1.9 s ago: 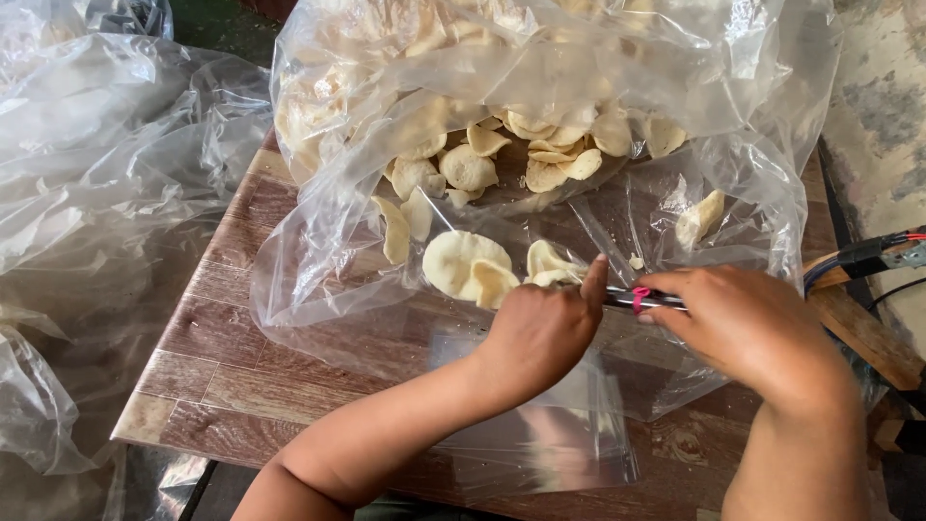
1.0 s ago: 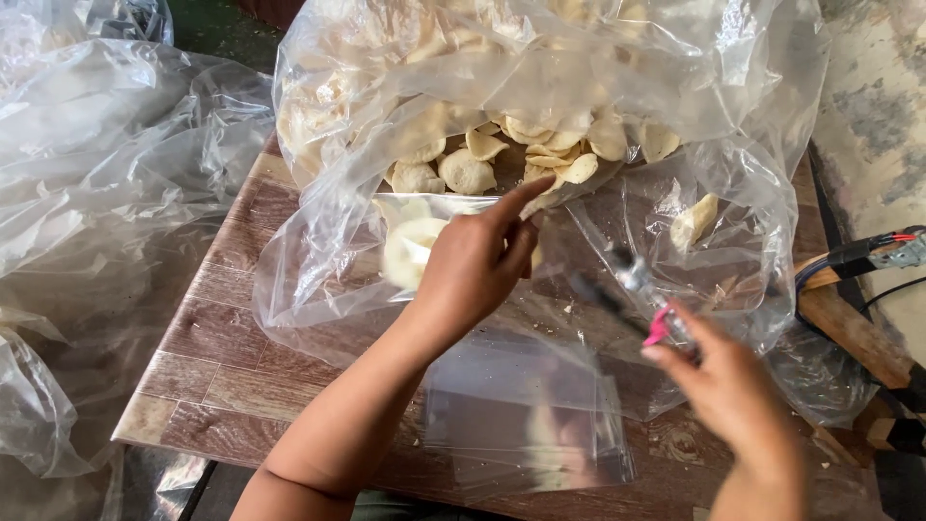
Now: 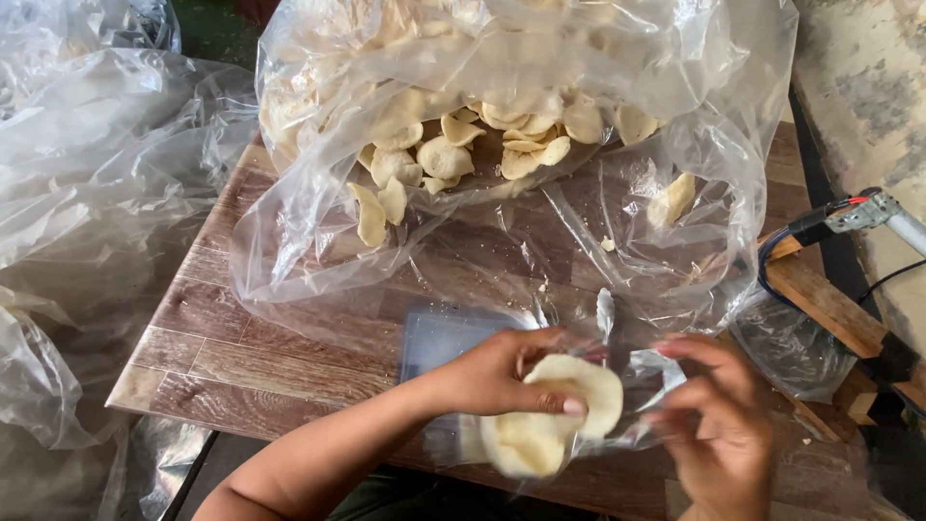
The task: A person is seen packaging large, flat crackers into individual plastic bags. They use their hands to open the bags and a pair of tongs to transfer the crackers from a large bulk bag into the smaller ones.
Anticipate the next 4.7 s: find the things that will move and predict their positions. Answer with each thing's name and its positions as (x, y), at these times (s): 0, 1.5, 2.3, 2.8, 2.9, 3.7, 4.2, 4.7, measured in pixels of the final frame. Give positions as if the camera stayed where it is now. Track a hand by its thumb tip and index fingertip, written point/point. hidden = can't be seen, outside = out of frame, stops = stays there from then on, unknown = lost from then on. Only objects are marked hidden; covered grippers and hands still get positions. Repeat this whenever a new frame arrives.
small clear bag of crackers: (557, 412) (693, 417) (741, 386) (867, 368) (864, 366) (835, 412) (768, 386) (743, 413)
left hand: (571, 414)/(594, 362) (646, 378)/(631, 370) (738, 338)/(772, 322) (872, 273)/(873, 275) (872, 268)/(873, 271) (861, 365)/(857, 358) (759, 317)/(757, 318) (756, 422)/(758, 370)
right hand: (650, 410)/(663, 421) (777, 448)/(770, 431) (847, 418)/(860, 404) outside outside outside/(925, 384) (901, 396)/(861, 400) (733, 446)/(757, 420)

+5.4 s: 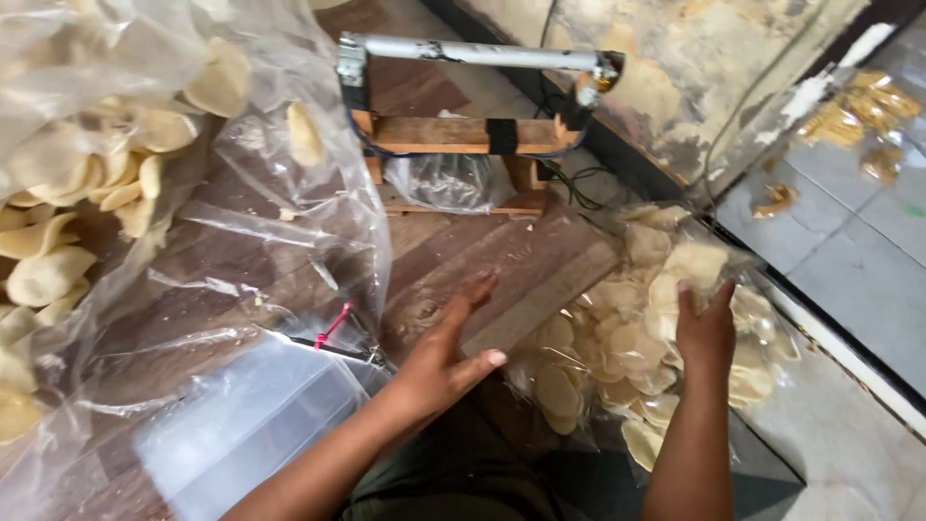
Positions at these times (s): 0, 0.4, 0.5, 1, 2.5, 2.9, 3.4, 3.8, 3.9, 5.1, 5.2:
small clear plastic bag: hidden hidden hidden hidden (251, 415) (241, 421) (235, 416) (239, 413) (238, 413) (224, 421) (224, 425)
left hand: (507, 361)/(494, 285) (495, 361)/(489, 294) (480, 360)/(477, 295) (324, 379)/(320, 339) (264, 443)/(260, 422) (245, 435)/(249, 433) (244, 438)/(248, 443) (248, 438)/(248, 442) (249, 438)/(250, 440) (115, 439)/(141, 465) (143, 430)/(150, 442)
right hand: (679, 289)/(723, 279) (638, 322)/(664, 285) (644, 322)/(667, 286) (502, 296)/(505, 295) (305, 403)/(303, 397) (304, 406)/(292, 398) (293, 409)/(289, 410) (302, 404)/(295, 402) (299, 408)/(293, 408) (277, 346)/(273, 337) (252, 364)/(268, 331)

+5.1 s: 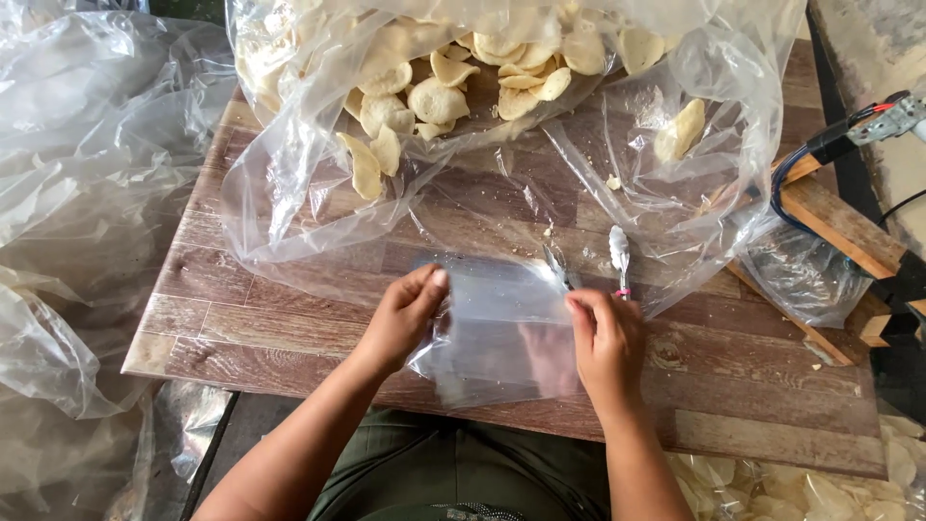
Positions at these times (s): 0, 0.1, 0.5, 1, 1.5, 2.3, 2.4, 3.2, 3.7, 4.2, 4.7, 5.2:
metal tongs with pink band: (596, 282) (596, 282) (596, 282) (596, 282) (594, 287) outside outside (524, 46) (565, 38) (555, 128) (630, 154) (622, 129)
small clear plastic bag: (503, 326) (503, 329) (500, 332) (521, 303) (461, 159) (364, 96) (369, 98) (332, 91) (324, 126) (341, 97) (392, 122) (422, 162)
left hand: (447, 279)/(441, 308) (459, 286)/(455, 297) (504, 332)/(491, 327) (506, 340)/(541, 321) (514, 213)/(517, 165) (383, 122)/(386, 120) (386, 125)/(385, 125) (347, 97)/(351, 96) (323, 90)/(325, 92) (345, 85)/(348, 81) (384, 88)/(386, 81) (448, 126)/(446, 130)
right hand: (570, 304)/(576, 296) (555, 304)/(579, 289) (507, 361)/(515, 343) (558, 332)/(571, 280) (582, 320)/(638, 257) outside outside (539, 71)/(539, 21) (567, 78)/(578, 13) (565, 151)/(570, 89) (652, 188)/(646, 110) (642, 155)/(628, 121)

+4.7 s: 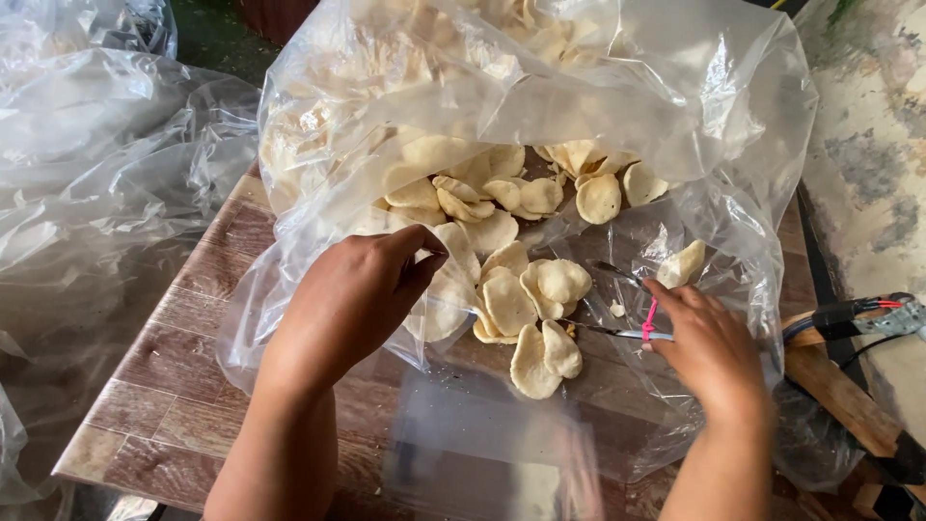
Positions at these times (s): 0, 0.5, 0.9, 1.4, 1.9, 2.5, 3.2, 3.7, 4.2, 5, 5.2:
metal tongs with pink band: (637, 311) (630, 288) (587, 340) (610, 324) (634, 332) (550, 324) (565, 288) (569, 283) (596, 311) (563, 316) (611, 297)
small clear plastic bag: (434, 297) (449, 317) (447, 270) (450, 306) (463, 307) (431, 289) (448, 309) stops
flat oval cracker: hidden hidden hidden hidden hidden hidden hidden hidden hidden (508, 289) (540, 278)
left hand: (432, 266)/(433, 256) (479, 288)/(475, 286) (496, 279)/(489, 298) (474, 257)/(466, 276) (484, 268)/(467, 286) (497, 272)/(490, 292) (474, 243)/(479, 237) (471, 246)/(479, 233) (472, 232)/(475, 224) stops
right hand: (655, 347)/(653, 274) (647, 315)/(636, 280) (616, 363)/(592, 330) (631, 346)/(622, 306) (661, 351)/(643, 315) (587, 344)/(571, 303) (579, 316)/(576, 288) (576, 316)/(586, 278) (609, 337)/(603, 295) (596, 342)/(581, 289) (629, 325)/(619, 289)

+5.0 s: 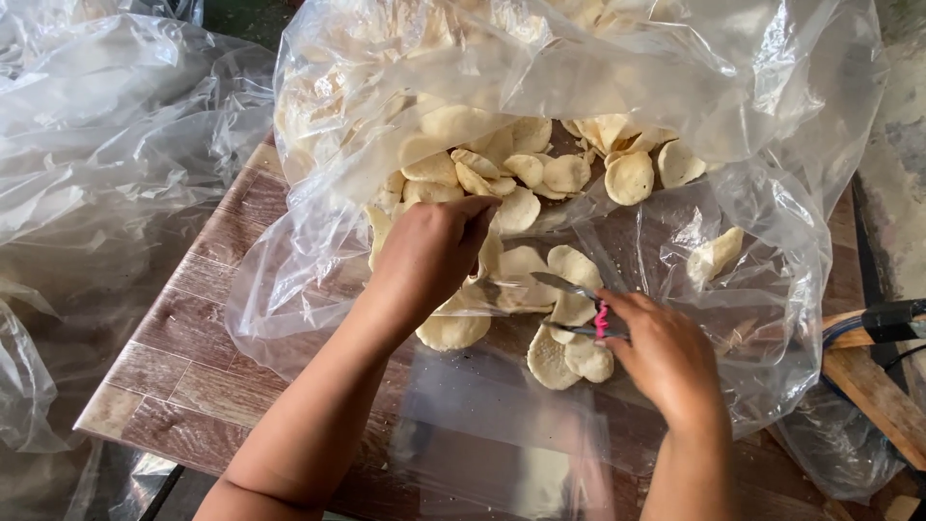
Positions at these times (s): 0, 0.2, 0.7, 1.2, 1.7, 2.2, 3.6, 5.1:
metal tongs with pink band: (582, 308) (634, 292) (654, 315) (620, 296) (577, 312) (635, 284) (612, 338) (650, 367)
small clear plastic bag: (460, 294) (463, 297) (460, 297) (461, 299) (463, 302) (476, 270) (487, 277) (597, 361)
flat oval cracker: (524, 278) (557, 269) (542, 281) (542, 281) (530, 273) (489, 265) (508, 278) (667, 337)
left hand: (489, 214)/(494, 209) (490, 217)/(496, 215) (487, 218)/(493, 214) (492, 225)/(500, 220) (498, 218)/(503, 211) (476, 206)/(483, 181) (513, 241)/(526, 223) (603, 345)/(608, 286)
right hand: (615, 338)/(603, 282) (651, 323)/(644, 284) (671, 340)/(664, 278) (641, 330)/(632, 274) (592, 350)/(583, 291) (631, 328)/(648, 265) (633, 366)/(630, 304) (697, 387)/(708, 329)

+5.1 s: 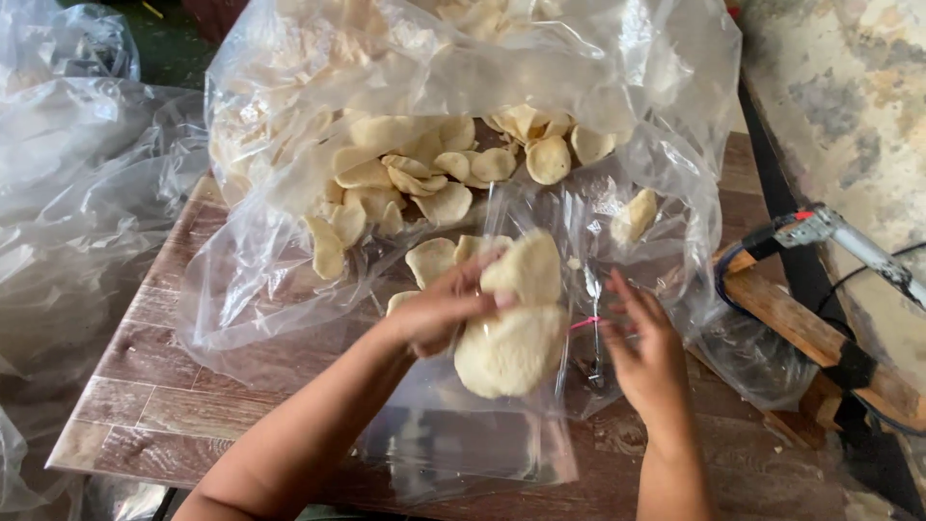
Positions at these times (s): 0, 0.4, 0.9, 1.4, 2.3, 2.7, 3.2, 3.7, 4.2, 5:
small clear plastic bag: (514, 318) (551, 401) (615, 421) (697, 407) (803, 363) (805, 385) (726, 435) (715, 508) outside hidden
flat oval cracker: (525, 269) hidden hidden hidden (861, 339) (869, 368) (811, 431) (758, 487) hidden hidden
left hand: (508, 300)/(519, 252) (534, 364)/(553, 347) (597, 402)/(624, 387) (673, 360)/(697, 352) (817, 260)/(809, 270) (828, 293)/(819, 298) (736, 386)/(733, 382) (722, 506)/(709, 425) outside (464, 455)/(480, 421)
right hand: (599, 324)/(612, 277) (616, 382)/(610, 354) (708, 445)/(696, 409) (810, 426)/(806, 386) outside outside (802, 403)/(789, 408) outside/(776, 501) outside (501, 456)/(502, 417)

